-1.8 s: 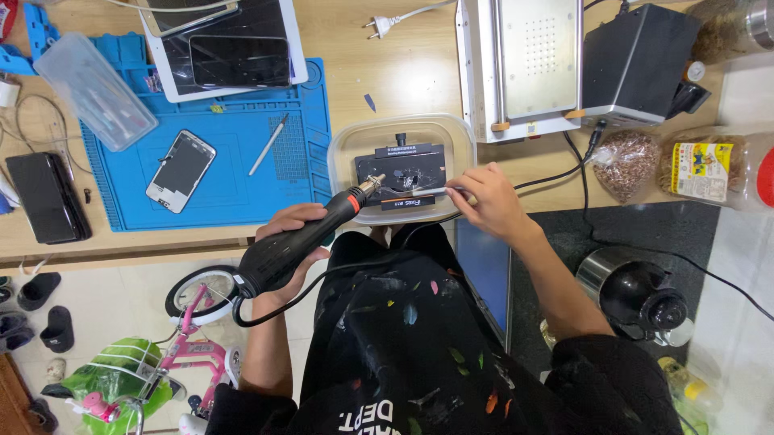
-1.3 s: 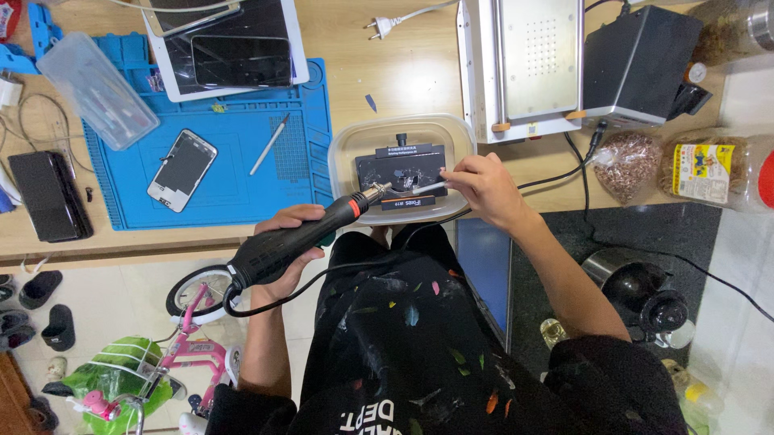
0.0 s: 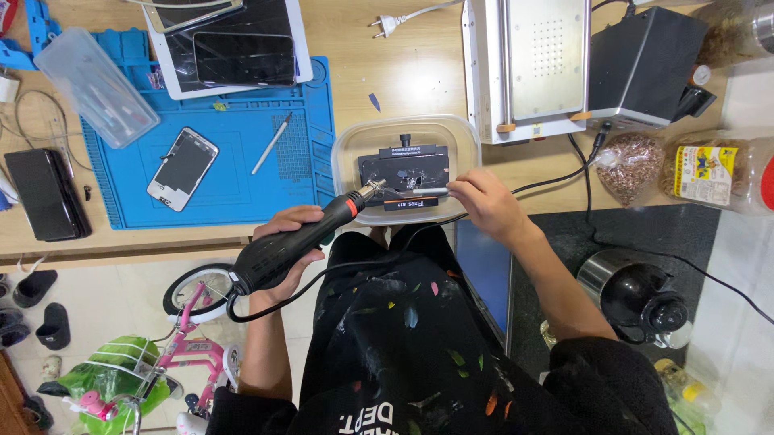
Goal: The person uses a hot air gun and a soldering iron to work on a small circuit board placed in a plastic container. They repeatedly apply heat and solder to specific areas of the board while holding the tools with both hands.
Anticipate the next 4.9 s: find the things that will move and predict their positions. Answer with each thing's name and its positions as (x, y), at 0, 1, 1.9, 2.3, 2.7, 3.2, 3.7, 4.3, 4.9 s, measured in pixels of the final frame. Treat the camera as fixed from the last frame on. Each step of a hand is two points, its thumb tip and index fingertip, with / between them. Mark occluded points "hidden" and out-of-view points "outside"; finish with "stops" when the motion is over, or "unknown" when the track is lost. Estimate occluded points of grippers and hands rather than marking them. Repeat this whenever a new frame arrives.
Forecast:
thin silver blade tool: (438, 190) (421, 196) (401, 215) (409, 208) (407, 215) (405, 214) (408, 209) (407, 213) (419, 215)
left hand: (327, 253)/(297, 226) (330, 255)/(300, 225) (336, 253)/(308, 224) stops
right hand: (450, 196)/(449, 186) (430, 202)/(434, 199) (403, 226)/(412, 228) (416, 213)/(422, 217) (413, 229)/(420, 228) (409, 226)/(417, 228) (414, 221)/(419, 220) (412, 225)/(415, 227) (425, 225)/(430, 225)

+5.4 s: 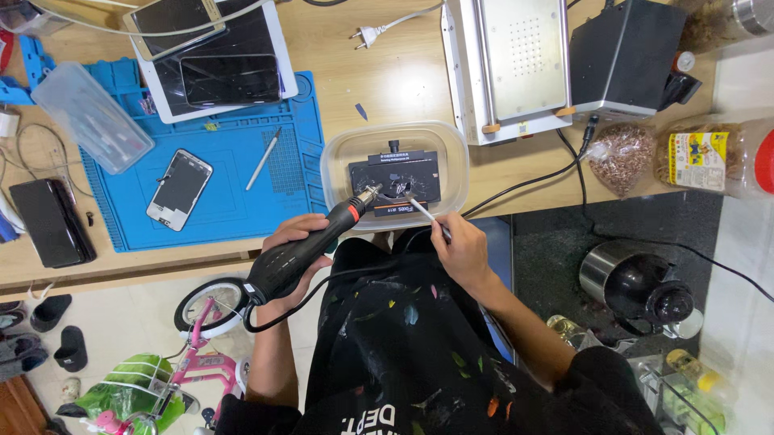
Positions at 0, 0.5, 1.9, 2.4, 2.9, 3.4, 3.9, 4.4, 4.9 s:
black hot air gun with red ring: (306, 248) (307, 249) (300, 260) stops
thin silver blade tool: (428, 215) (424, 215) (423, 191) (423, 189) (423, 186) (421, 186) (419, 186) stops
left hand: (335, 261)/(307, 233) (336, 262)/(308, 234) (327, 275)/(301, 248) stops
right hand: (432, 222)/(439, 223) (433, 220)/(434, 218) (435, 192)/(435, 184) (434, 190)/(433, 181) (434, 186)/(436, 179) (431, 186)/(431, 180) (426, 187)/(428, 181) (424, 189)/(427, 184) (421, 192)/(424, 186)

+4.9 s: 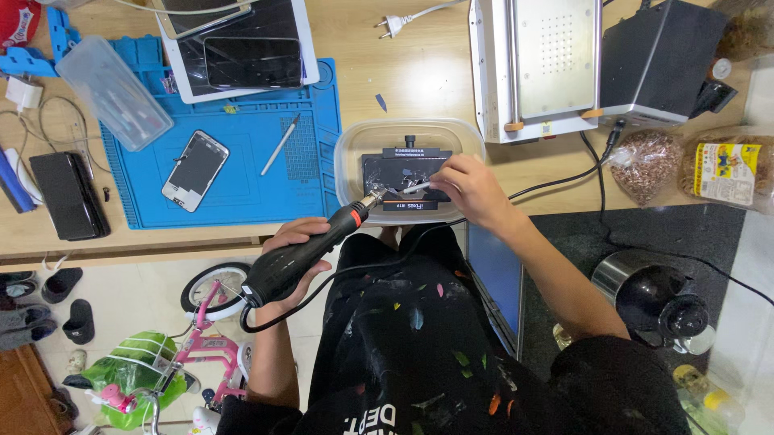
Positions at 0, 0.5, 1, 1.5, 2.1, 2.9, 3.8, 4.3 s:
right hand: (431, 188)/(435, 181) (441, 198)/(435, 189) (438, 188)/(436, 181) (438, 186)/(438, 176) (440, 186)/(436, 179) (444, 194)/(438, 188) (454, 196)/(451, 189) (445, 195)/(443, 191)

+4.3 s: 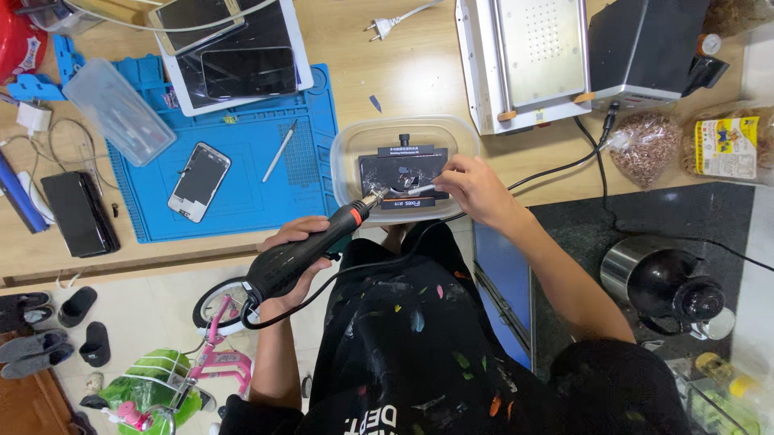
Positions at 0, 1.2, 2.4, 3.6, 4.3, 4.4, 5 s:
black hot air gun with red ring: (307, 248) (302, 251) (299, 250) (295, 252) stops
left hand: (333, 264)/(306, 235) (330, 265)/(301, 239) (325, 262)/(294, 237) (323, 265)/(292, 239) stops

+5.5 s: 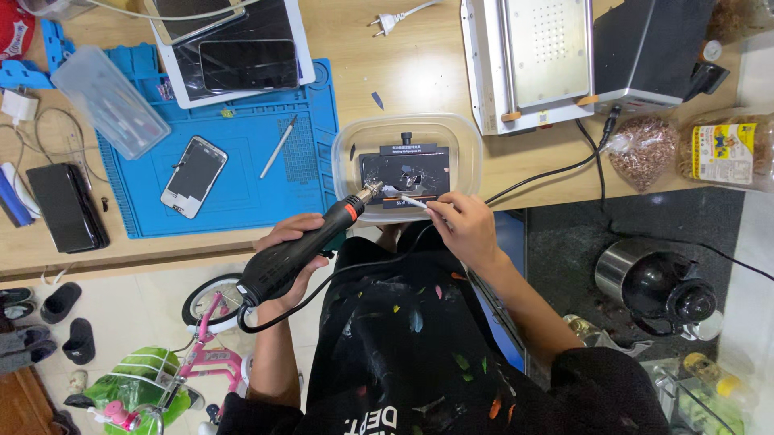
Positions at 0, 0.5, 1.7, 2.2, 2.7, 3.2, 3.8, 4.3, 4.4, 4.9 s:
thin silver blade tool: (421, 204) (410, 204) stops
right hand: (430, 212)/(430, 205) (416, 214)/(419, 209) (416, 217)/(423, 214) (413, 222)/(419, 218) (411, 218)/(416, 215) (419, 215)/(419, 213) (409, 218)/(415, 215) (419, 214)/(418, 212) (415, 219)/(416, 213) (417, 220)/(419, 215)

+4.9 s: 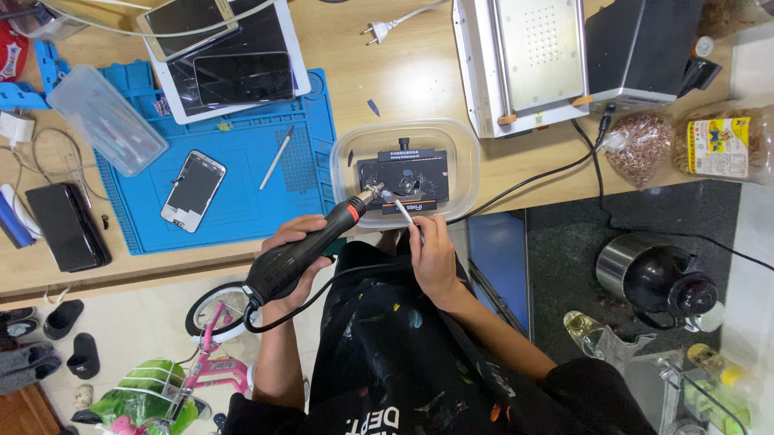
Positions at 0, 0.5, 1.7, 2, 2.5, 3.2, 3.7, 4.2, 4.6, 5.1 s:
thin silver blade tool: (405, 214) (449, 199) (431, 202) (432, 199) (438, 201) (430, 197) (425, 201) (413, 199) (405, 201) (407, 201)
right hand: (413, 227)/(415, 221) (457, 212)/(457, 208) (443, 205)/(438, 200) (445, 202)/(439, 200) (446, 204)/(446, 202) (441, 199)/(439, 196) (435, 210)/(436, 205) (422, 207)/(421, 201) (414, 212)/(416, 202) (413, 210)/(416, 202)

